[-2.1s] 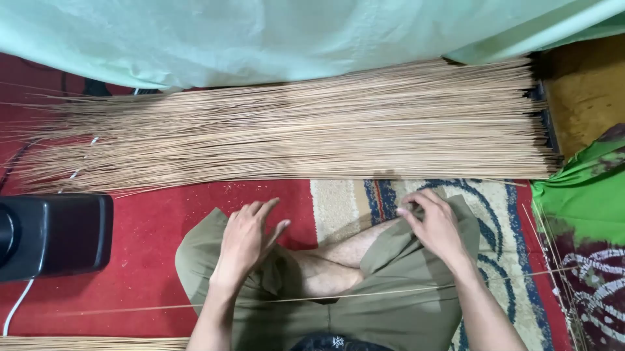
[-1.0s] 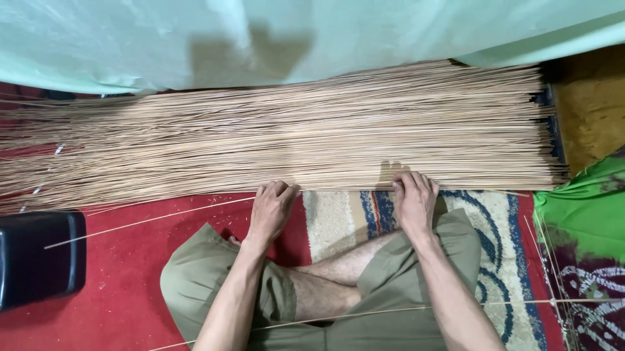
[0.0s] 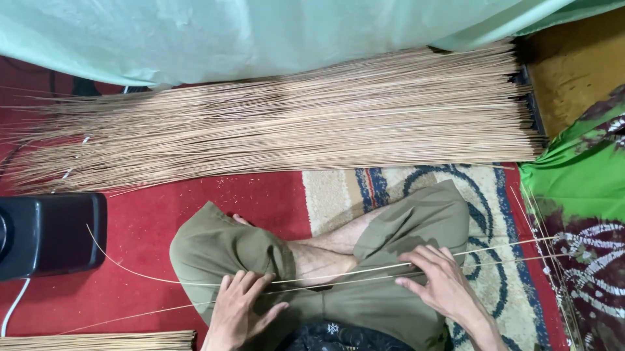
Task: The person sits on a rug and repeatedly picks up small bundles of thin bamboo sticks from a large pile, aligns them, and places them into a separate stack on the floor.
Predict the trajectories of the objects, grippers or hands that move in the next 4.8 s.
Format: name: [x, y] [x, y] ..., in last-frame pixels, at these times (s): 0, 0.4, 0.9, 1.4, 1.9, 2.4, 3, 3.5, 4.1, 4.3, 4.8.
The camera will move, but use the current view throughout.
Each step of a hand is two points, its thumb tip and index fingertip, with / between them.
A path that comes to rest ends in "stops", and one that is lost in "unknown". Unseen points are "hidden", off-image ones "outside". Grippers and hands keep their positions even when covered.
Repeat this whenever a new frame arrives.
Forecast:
small bundle of thin bamboo sticks: [332, 276] [333, 284] [332, 217] [327, 168] [328, 168] [333, 175] [333, 173] [332, 171] [317, 183] [316, 185] [320, 179]
left hand: [286, 302]/[273, 273] [263, 285]/[263, 279] [278, 225]/[262, 212] [273, 182]/[271, 180] [276, 184]/[274, 176] [277, 182]/[274, 182] [275, 191]/[269, 191] [276, 184]/[270, 181] [276, 179]/[269, 190] [270, 181]/[266, 198] [275, 183]/[271, 189]
right hand: [395, 283]/[400, 260] [407, 269]/[404, 266] [415, 204]/[410, 198] [397, 171]/[390, 170] [392, 169]/[390, 169] [397, 169]/[396, 166] [395, 164]/[398, 166] [395, 166]/[396, 169] [405, 179]/[400, 160] [398, 181]/[393, 167] [392, 169]/[393, 166]

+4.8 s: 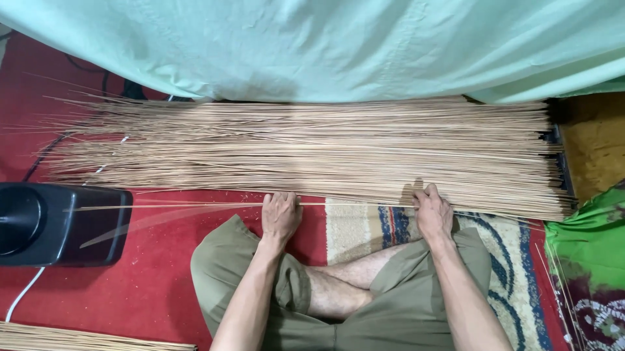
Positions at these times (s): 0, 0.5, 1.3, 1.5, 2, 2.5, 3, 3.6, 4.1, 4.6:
right hand: [413, 202]/[414, 199] [414, 197]/[415, 197] [415, 207]/[416, 197] [410, 215]/[410, 201] [411, 199]/[412, 197] [411, 196]/[414, 196] [418, 213]/[412, 204] [411, 203]/[411, 203] [417, 209]/[411, 201] [423, 209]/[419, 198]

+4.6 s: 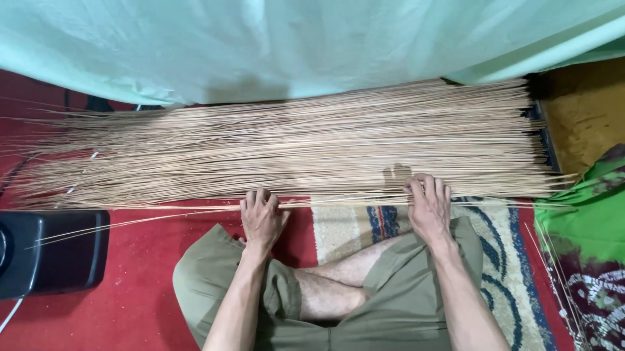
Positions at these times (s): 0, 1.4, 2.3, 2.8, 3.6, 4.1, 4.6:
left hand: [283, 209]/[274, 210] [284, 195]/[277, 207] [288, 207]/[282, 190] [285, 195]/[274, 209] [288, 206]/[281, 183] [283, 194]/[275, 206] [284, 202]/[277, 198]
right hand: [413, 198]/[408, 187] [405, 208]/[403, 192] [401, 199]/[404, 197] [406, 205]/[403, 194] [398, 198]/[400, 196] [408, 200]/[402, 190] [404, 195]/[400, 192]

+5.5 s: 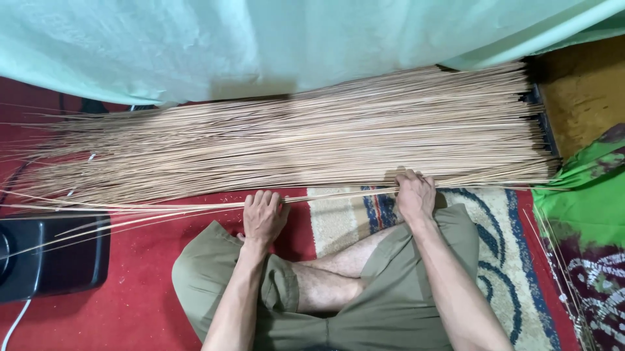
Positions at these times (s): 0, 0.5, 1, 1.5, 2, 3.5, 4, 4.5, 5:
left hand: [287, 199]/[277, 205] [288, 205]/[279, 187] [276, 191]/[273, 204] [282, 202]/[275, 207] [285, 208]/[275, 201] [287, 210]/[282, 189] [286, 198]/[277, 206] [282, 195]/[278, 203] [290, 207]/[282, 202]
right hand: [404, 188]/[396, 184] [396, 189]/[398, 189] [391, 185]/[401, 187] [396, 185]/[395, 186] [398, 203]/[395, 186] [395, 192]/[399, 190] [403, 202]/[397, 188] [398, 186]/[395, 184] [405, 201]/[400, 190]

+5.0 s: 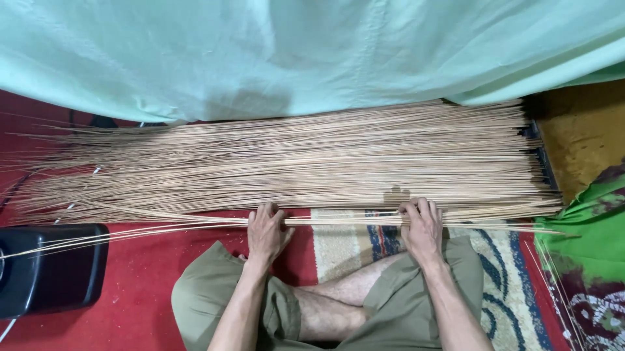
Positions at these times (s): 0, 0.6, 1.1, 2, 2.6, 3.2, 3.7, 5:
left hand: [291, 226]/[284, 220] [283, 211]/[280, 220] [286, 220]/[280, 216] [286, 214]/[282, 220] [290, 227]/[282, 222] [290, 213]/[282, 223] stops
right hand: [407, 224]/[401, 213] [405, 214]/[398, 207] [403, 210]/[400, 210] [401, 213]/[395, 211] [400, 221]/[399, 215] [389, 208]/[399, 210] [392, 204]/[395, 206] [409, 221]/[399, 206]

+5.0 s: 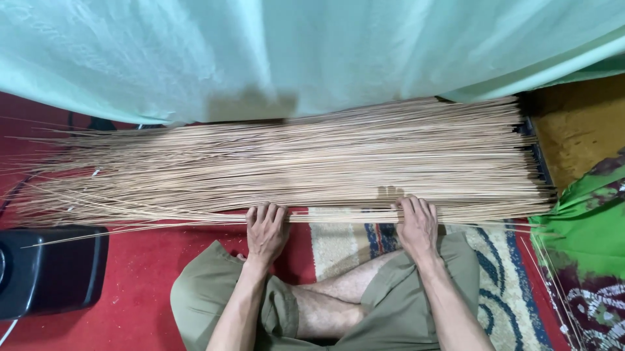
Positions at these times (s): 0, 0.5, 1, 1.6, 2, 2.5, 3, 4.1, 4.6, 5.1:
small bundle of thin bamboo sticks: [338, 217] [337, 218] [339, 218] [339, 216] [338, 215] [330, 206] [328, 198] [333, 219] [333, 218] [333, 213]
left hand: [286, 216]/[286, 212] [290, 213]/[283, 218] [287, 220]/[280, 220] [280, 207]/[274, 220] [284, 212]/[277, 219] [284, 195]/[281, 198] [302, 198]/[291, 190] [274, 211]/[272, 211] [277, 222]/[269, 220] [275, 208]/[265, 213]
right hand: [406, 219]/[395, 204] [402, 217]/[390, 211] [398, 212]/[397, 211] [399, 203]/[405, 204] [395, 203]/[397, 206] [406, 212]/[404, 203] [413, 206]/[411, 200] [399, 220]/[388, 204] [405, 215]/[389, 208] [395, 204]/[399, 204]

